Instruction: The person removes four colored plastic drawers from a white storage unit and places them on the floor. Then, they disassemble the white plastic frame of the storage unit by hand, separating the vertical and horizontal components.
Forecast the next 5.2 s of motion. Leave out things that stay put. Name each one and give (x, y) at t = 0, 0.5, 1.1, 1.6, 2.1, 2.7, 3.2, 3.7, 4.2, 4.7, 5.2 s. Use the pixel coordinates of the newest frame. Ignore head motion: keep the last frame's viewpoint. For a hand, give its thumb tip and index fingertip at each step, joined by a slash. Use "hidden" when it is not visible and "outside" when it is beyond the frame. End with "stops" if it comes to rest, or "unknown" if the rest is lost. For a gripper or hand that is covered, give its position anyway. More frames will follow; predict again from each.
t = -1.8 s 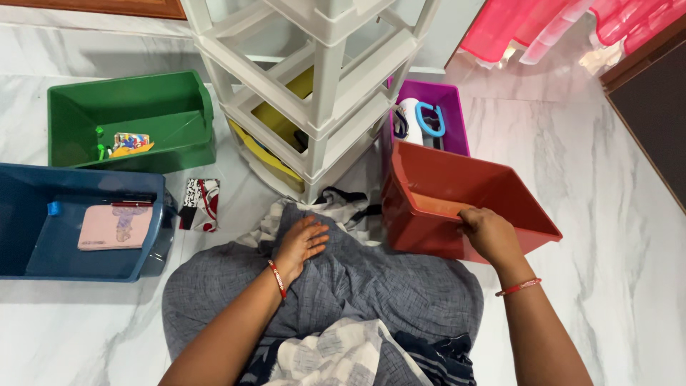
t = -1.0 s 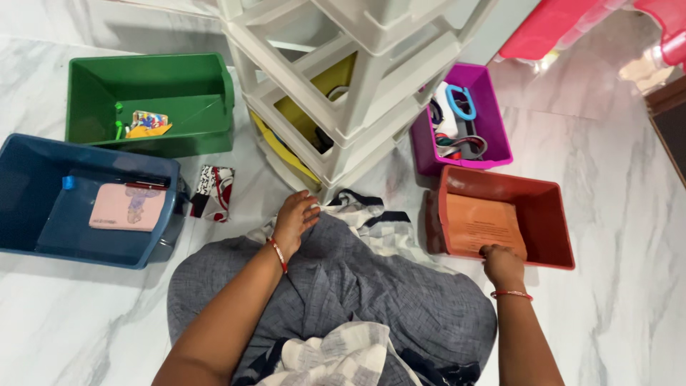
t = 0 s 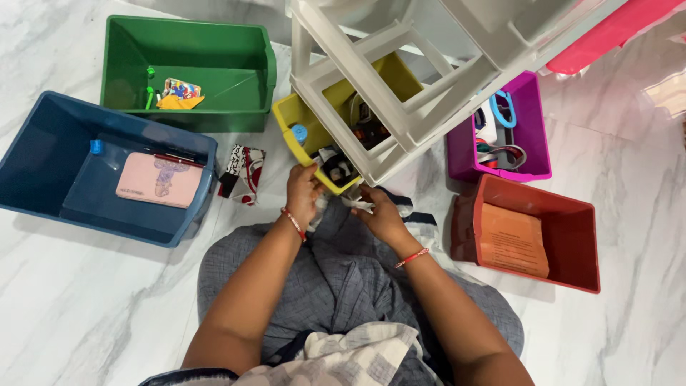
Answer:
yellow plastic drawer: (343, 120) (333, 129) (328, 136) (336, 134) (336, 134) (333, 133) (320, 134) (323, 137) (318, 144) (301, 153) (283, 159)
blue plastic drawer: (107, 169) (107, 169) (107, 169) (107, 169) (107, 169) (107, 169) (107, 169) (109, 168) (88, 162) (86, 163) (82, 157)
left hand: (315, 165)/(314, 165) (303, 166)/(299, 167) (301, 175)/(299, 177) (278, 209)/(271, 202) (260, 176)/(252, 164) (297, 157)/(288, 159) (260, 157)/(259, 159) (179, 222)/(149, 227) (155, 228)/(123, 227) (225, 188)/(226, 186) (157, 213)/(127, 222)
right hand: (354, 212)/(362, 185) (352, 219)/(361, 189) (350, 249)/(341, 225) (364, 255)/(370, 239) (359, 266)/(360, 259) (346, 246)/(355, 227) (331, 206)/(326, 186) (332, 196)/(329, 194) (336, 201)/(327, 198) (316, 214)/(306, 210) (296, 222)/(289, 219)

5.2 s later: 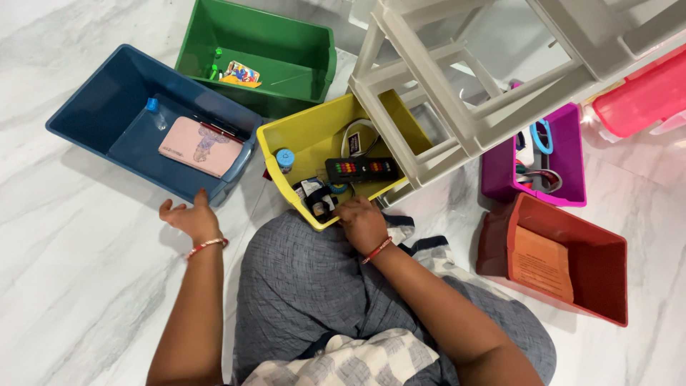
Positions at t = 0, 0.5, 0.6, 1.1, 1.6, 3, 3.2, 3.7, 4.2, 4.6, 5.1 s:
yellow plastic drawer: (339, 155) (331, 153) (328, 152) (317, 156) (294, 162) (253, 173) (272, 180) stops
blue plastic drawer: (155, 127) (149, 112) (150, 114) (127, 108) stops
white plastic storage frame: (477, 77) (477, 77) (477, 77) (477, 77) (466, 85) (444, 106) (444, 106) (457, 68) (458, 72) (436, 114) (426, 115)
left hand: (205, 192)/(175, 197) (177, 177)/(167, 186) (194, 178)/(190, 187) (263, 190)/(264, 181) (230, 201)/(226, 192) (232, 192)/(204, 181) (331, 196)/(319, 175) (413, 192)/(398, 182) (412, 190)/(404, 188) (414, 196)/(407, 193) (426, 207)/(418, 206)
right hand: (343, 218)/(337, 214) (320, 212)/(316, 212) (315, 212)/(309, 212) (361, 197)/(358, 183) (396, 189)/(392, 175) (379, 260)/(378, 258) (383, 262)/(382, 252) (386, 251)/(387, 238) (395, 244)/(399, 233) (391, 248)/(407, 232) (378, 253)/(396, 234)

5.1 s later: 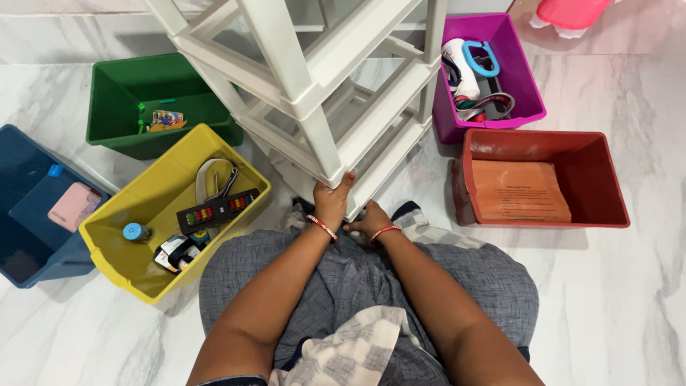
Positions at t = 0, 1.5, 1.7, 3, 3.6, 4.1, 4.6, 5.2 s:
white plastic storage frame: (316, 86) (285, 85) (276, 83) (234, 78) (208, 71) (214, 67) (223, 80) (231, 87)
small white plastic foot cap: hidden hidden hidden (418, 84) (414, 58) (441, 35) (434, 34) (432, 39)
small white plastic foot cap: hidden hidden hidden (341, 113) (352, 121) (373, 95) stops
left hand: (352, 174)/(350, 175) (348, 172)/(346, 173) (342, 165)/(339, 165) (317, 134)/(315, 136) (306, 102)/(300, 104) (317, 117)/(309, 117) (348, 148)/(351, 141) (345, 148)/(352, 144)
right hand: (347, 231)/(362, 205) (351, 229)/(361, 212) (350, 226)/(360, 210) (359, 207)/(365, 185) (365, 182)/(380, 168) (383, 192)/(396, 173) (384, 188)/(390, 160) (386, 191)/(392, 163)

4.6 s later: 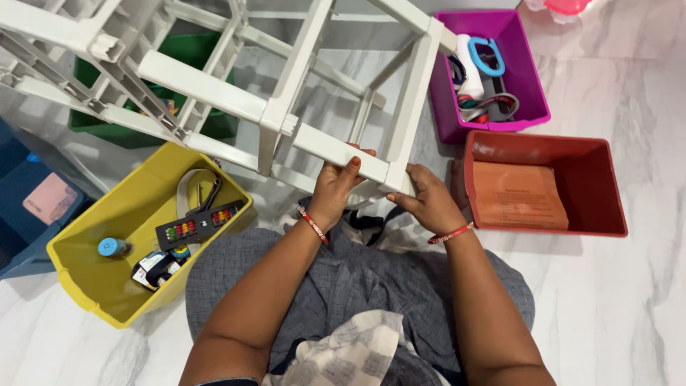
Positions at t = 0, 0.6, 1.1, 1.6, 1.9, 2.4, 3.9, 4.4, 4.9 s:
white plastic storage frame: (225, 86) (232, 93) (244, 96) (274, 107) (273, 106) (267, 111) (274, 101) (271, 97) (270, 95)
small white plastic foot cap: (447, 41) (444, 46) hidden hidden hidden hidden hidden hidden (455, 55)
right hand: (389, 199)/(396, 170) (391, 201)/(398, 172) (404, 199)/(407, 176) (386, 213)/(387, 205) (386, 197)/(388, 191) (360, 250)/(354, 250) (343, 186)/(345, 177) (385, 183)/(390, 175) (411, 191)/(406, 169)

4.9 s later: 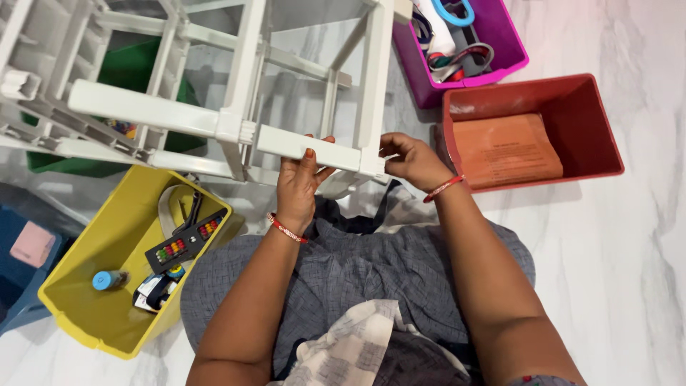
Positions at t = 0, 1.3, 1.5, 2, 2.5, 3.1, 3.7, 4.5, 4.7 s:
white plastic storage frame: (209, 91) (187, 73) (189, 66) (187, 68) (195, 69) (196, 73) (200, 82) (215, 82) (212, 79)
small white plastic foot cap: (402, 11) (408, 1) (414, 6) (407, 24) (404, 30) hidden hidden hidden hidden
small white plastic foot cap: (344, 79) (354, 75) (355, 77) (339, 81) (334, 77) (333, 76) (334, 74) (345, 98) (343, 95)
left hand: (308, 151)/(311, 140) (239, 142)/(216, 133) (248, 143)/(223, 133) (269, 147)/(239, 134) (285, 169)/(245, 141) (280, 164)/(246, 142) (278, 166)/(253, 150) (276, 176)/(238, 146) (277, 174)/(240, 144)
right hand: (385, 167)/(376, 145) (380, 176)/(367, 157) (397, 120)/(395, 98) (393, 45)/(408, 6) (399, 39)/(403, 16) (394, 75)/(400, 57) (377, 125)/(378, 117) (345, 108)/(346, 89) (344, 105)/(348, 87)

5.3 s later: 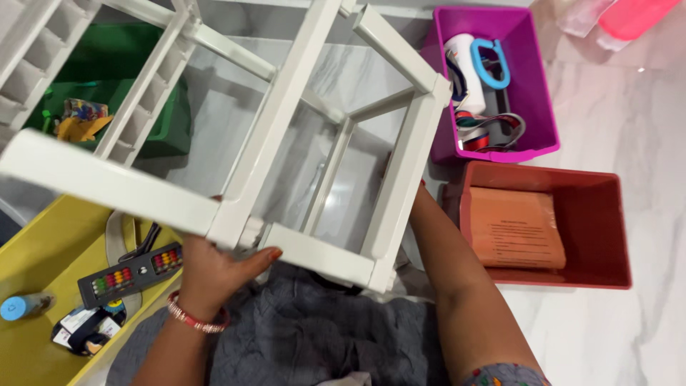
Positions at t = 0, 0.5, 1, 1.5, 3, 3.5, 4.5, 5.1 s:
white plastic storage frame: (214, 123) (208, 165) (211, 182) (228, 198) (259, 175) (285, 175) stops
left hand: (277, 252)/(245, 211) (287, 247)/(249, 201) (290, 259)/(243, 209) (265, 232)/(237, 205) (281, 214)/(248, 226) (282, 218)/(277, 222) stops
right hand: (388, 171)/(390, 163) (430, 196)/(433, 185) (353, 294)/(363, 258) (367, 289)/(373, 256) (367, 281)/(390, 249) (350, 288)/(367, 252) (332, 271)/(341, 254) (338, 272)/(344, 253)

